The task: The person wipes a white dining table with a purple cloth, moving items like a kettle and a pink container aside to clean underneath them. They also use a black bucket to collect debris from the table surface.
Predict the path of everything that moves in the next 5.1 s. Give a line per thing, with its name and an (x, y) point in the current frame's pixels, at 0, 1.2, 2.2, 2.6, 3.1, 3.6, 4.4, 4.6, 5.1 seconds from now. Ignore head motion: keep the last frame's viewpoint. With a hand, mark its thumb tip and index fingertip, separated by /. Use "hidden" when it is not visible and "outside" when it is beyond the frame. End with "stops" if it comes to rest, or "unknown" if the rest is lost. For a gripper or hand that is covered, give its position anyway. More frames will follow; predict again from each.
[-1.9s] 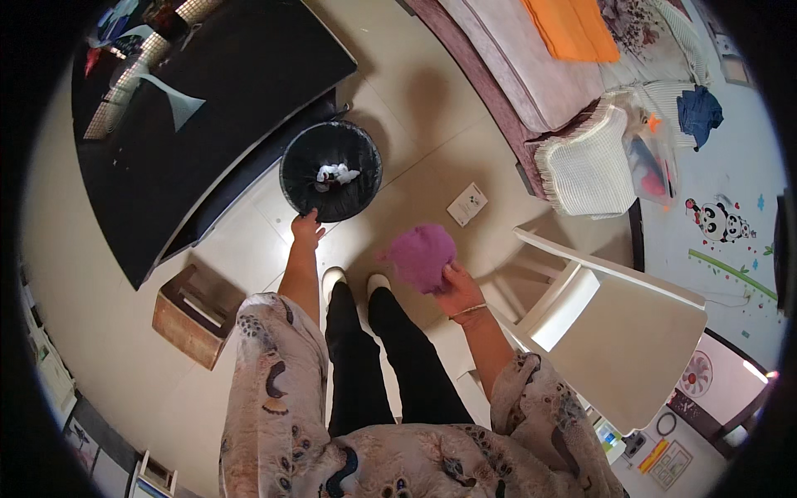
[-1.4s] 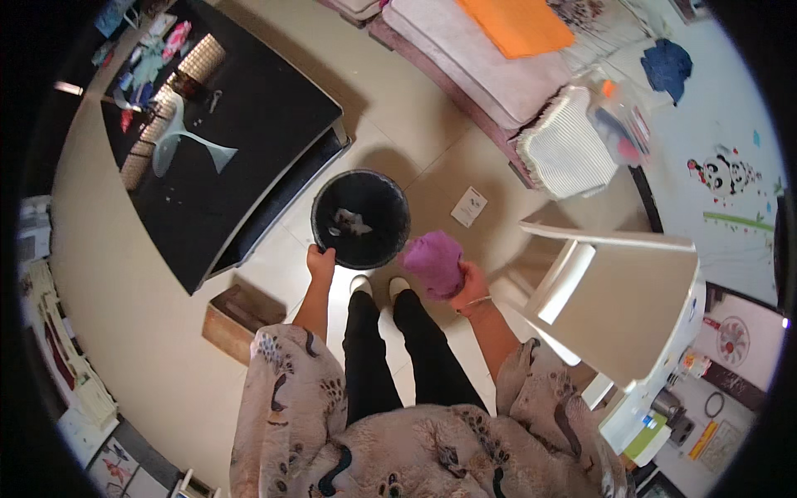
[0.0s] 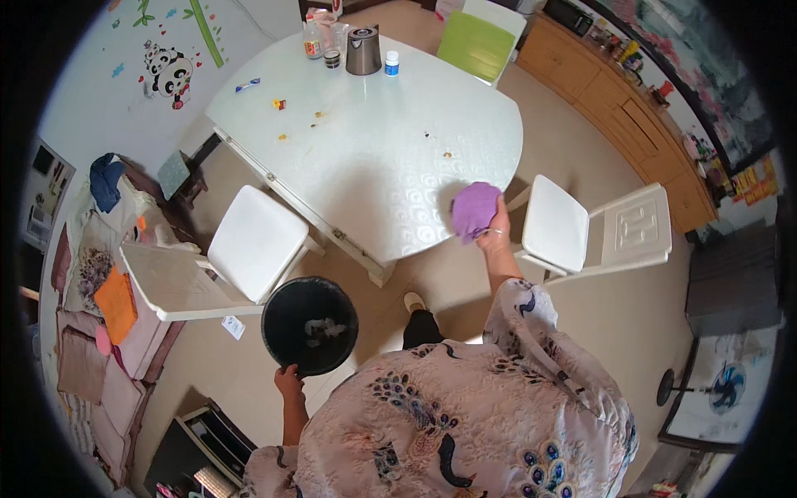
black bucket: (310, 326) (356, 343) (461, 276) (464, 268) (464, 260) (470, 266) (467, 274) (463, 275) (444, 292)
purple cloth: (474, 209) (448, 160) (432, 173) (429, 153) (433, 177) (467, 232) (455, 158) (465, 137) (350, 165)
left hand: (295, 363)/(292, 363) (387, 378)/(390, 384) (478, 310)/(477, 313) (477, 302)/(475, 305) (474, 294)/(472, 297) (480, 296)/(478, 297) (481, 308)/(479, 310) (479, 310)/(476, 312) (470, 324)/(469, 328)
right hand: (501, 193)/(482, 189) (446, 156)/(444, 144) (442, 164)/(426, 164) (441, 159)/(426, 154) (447, 177)/(431, 172) (476, 219)/(461, 222) (468, 158)/(455, 147) (466, 148)/(460, 132) (369, 180)/(351, 171)

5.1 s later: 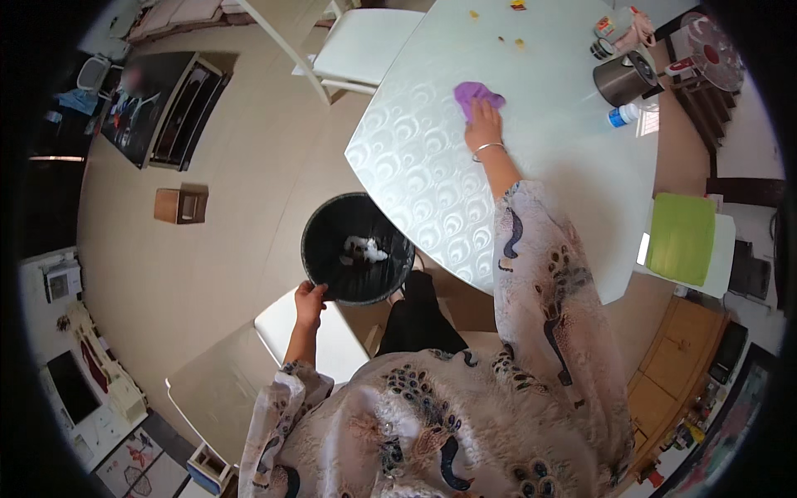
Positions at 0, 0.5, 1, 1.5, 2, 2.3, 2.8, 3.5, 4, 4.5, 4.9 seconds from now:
black bucket: (357, 248) (347, 245) (309, 219) (291, 131) (329, 56) (353, 35) (381, 25) (397, 24) (397, 21) (401, 21) (390, 19)
purple cloth: (476, 98) (372, 202) (367, 197) (450, 113) (453, 123) (510, 109) (543, 80) (512, 94) (512, 48) (443, 6) outside
left hand: (324, 285)/(321, 285) (319, 282)/(315, 282) (283, 259)/(280, 259) (255, 160)/(252, 160) (288, 67)/(286, 68) (310, 39)/(308, 41) (342, 16)/(340, 17) (363, 11)/(362, 12) (367, 7)/(365, 7) (372, 6)/(371, 6) (359, 9)/(357, 10)
right hand: (467, 126)/(470, 102) (391, 206)/(381, 191) (386, 209)/(371, 193) (440, 132)/(458, 111) (433, 142)/(461, 123) (488, 117)/(518, 113) (529, 88)/(542, 82) (499, 96)/(517, 94) (501, 58)/(520, 55) (437, 16)/(442, 8) outside

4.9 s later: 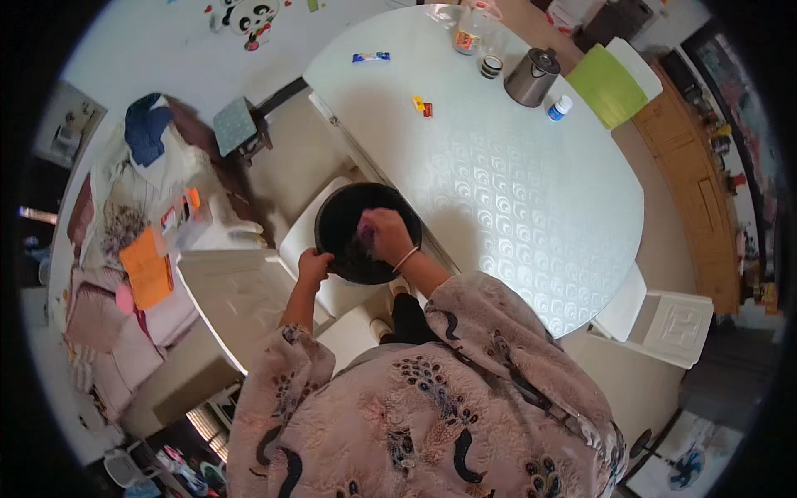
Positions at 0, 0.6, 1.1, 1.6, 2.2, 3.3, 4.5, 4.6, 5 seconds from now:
black bucket: (361, 233) (378, 250) (378, 247) (380, 266) (408, 288) (414, 311) (418, 322) (418, 320) (421, 314)
purple cloth: (366, 225) (419, 228) (519, 173) (374, 248) (550, 218) (418, 310) (421, 316) (436, 272) (511, 157)
left hand: (330, 255)/(326, 256) (346, 269)/(343, 267) (345, 273)/(342, 274) (353, 293)/(349, 295) (384, 322)/(380, 322) (405, 351)/(403, 354) (410, 358)/(409, 362) (410, 360)/(409, 363) (413, 354)/(411, 357)
right hand: (374, 223)/(366, 211) (434, 223)/(420, 211) (521, 181)/(524, 168) (391, 246)/(379, 235) (555, 226)/(558, 212) (429, 315)/(414, 313) (434, 308)/(418, 303) (449, 266)/(438, 255) (509, 173)/(506, 159)

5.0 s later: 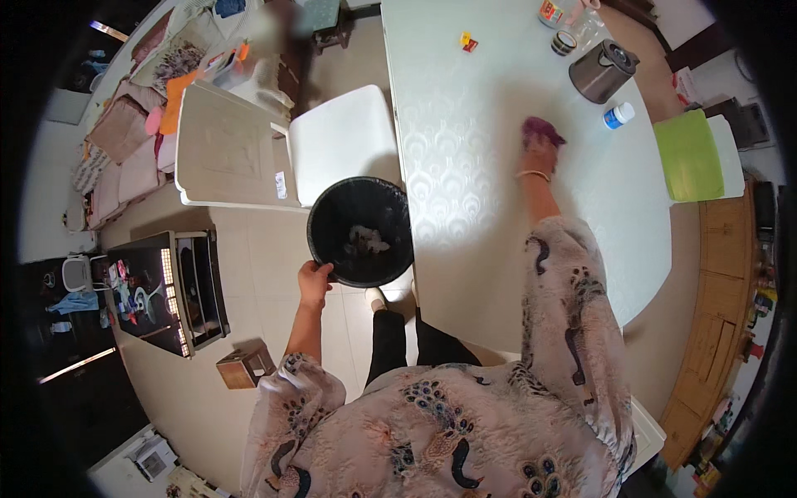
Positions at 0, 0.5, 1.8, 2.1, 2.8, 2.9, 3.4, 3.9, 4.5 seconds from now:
black bucket: (361, 232) (352, 229) (353, 254) (359, 254) (363, 262) (367, 262) (352, 278) (354, 288) (370, 277)
purple cloth: (540, 132) (337, 204) (332, 207) (392, 170) (548, 209) (451, 202) (519, 281) (465, 288) (465, 292)
left hand: (329, 263)/(327, 266) (324, 260)/(323, 262) (329, 285)/(327, 285) (335, 286)/(333, 287) (331, 290)/(328, 292) (333, 286)/(330, 287) (319, 302)/(317, 302) (327, 308)/(325, 307) (346, 294)/(344, 294)
right hand: (530, 147)/(534, 132) (362, 213)/(341, 192) (353, 206)/(333, 192) (400, 188)/(390, 183) (539, 221)/(537, 214) (446, 227)/(444, 214) (516, 298)/(524, 282) (472, 308)/(478, 289) (462, 315)/(468, 296)

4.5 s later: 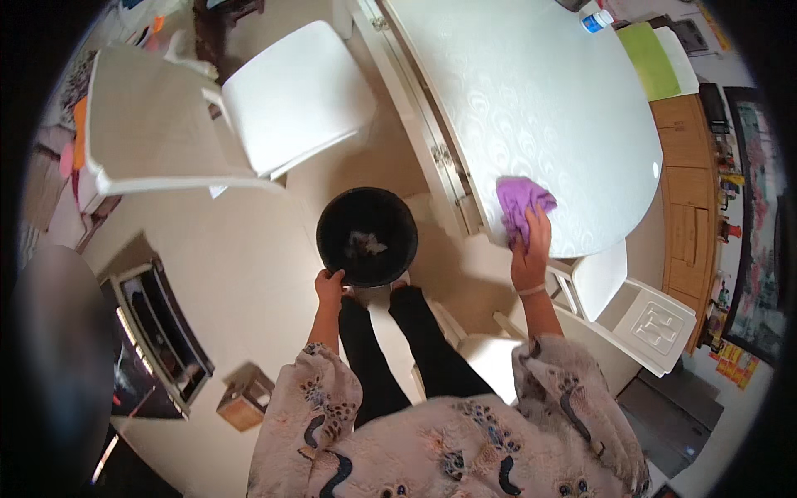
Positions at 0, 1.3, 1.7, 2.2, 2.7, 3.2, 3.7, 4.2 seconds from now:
black bucket: (366, 237) (417, 162) hidden hidden hidden hidden hidden hidden
purple cloth: (522, 203) (512, 206) (554, 263) (527, 197) (504, 174) (516, 143) (504, 208) (491, 184)
left hand: (341, 267)/(338, 269) (407, 237)/(402, 216) (548, 216)/(552, 218) (517, 157)/(525, 150) (483, 121)/(484, 99) (495, 155)/(519, 138) (476, 225)/(512, 213) (459, 200)/(494, 182)
right hand: (523, 233)/(527, 206) (513, 235)/(517, 208) (579, 263)/(567, 238) (553, 207)/(550, 195) (552, 210)/(567, 200) (493, 163)/(522, 145) (464, 230)/(503, 222) (452, 213)/(491, 193)

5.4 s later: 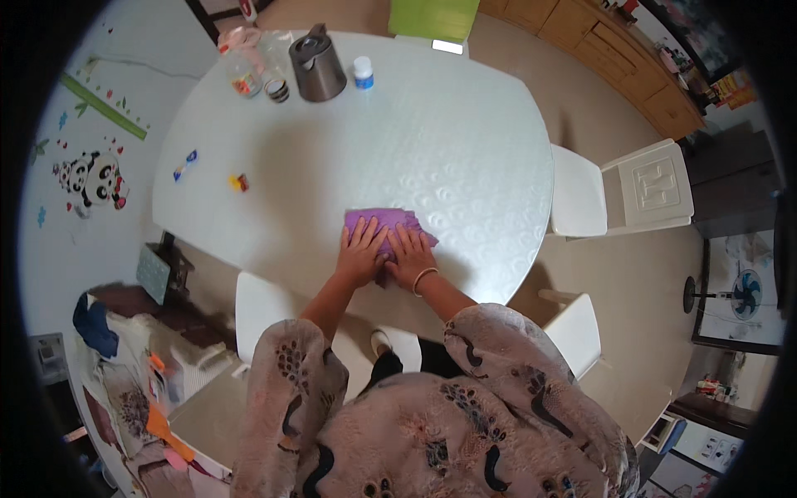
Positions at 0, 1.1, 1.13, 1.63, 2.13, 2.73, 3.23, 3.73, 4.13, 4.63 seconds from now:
purple cloth: (386, 233) (433, 280) (434, 287) (463, 284) (508, 202) (498, 221) (499, 227) (511, 162) (435, 150) (435, 174)
left hand: (385, 257)/(384, 227) (432, 306)/(433, 280) (432, 313)/(434, 287) (458, 311)/(465, 285) (506, 223)/(510, 198) (504, 247)/(503, 218) (509, 254)/(504, 225) (525, 181)/(510, 159) (451, 162)/(429, 144) (454, 186)/(432, 171)
right hand: (387, 266)/(391, 234) (436, 314)/(440, 283) (437, 319)/(441, 289) (460, 318)/(470, 290) (508, 229)/(514, 203) (503, 252)/(505, 221) (510, 257)/(507, 227) (525, 184)/(513, 158) (453, 160)/(431, 143) (458, 185)/(434, 166)

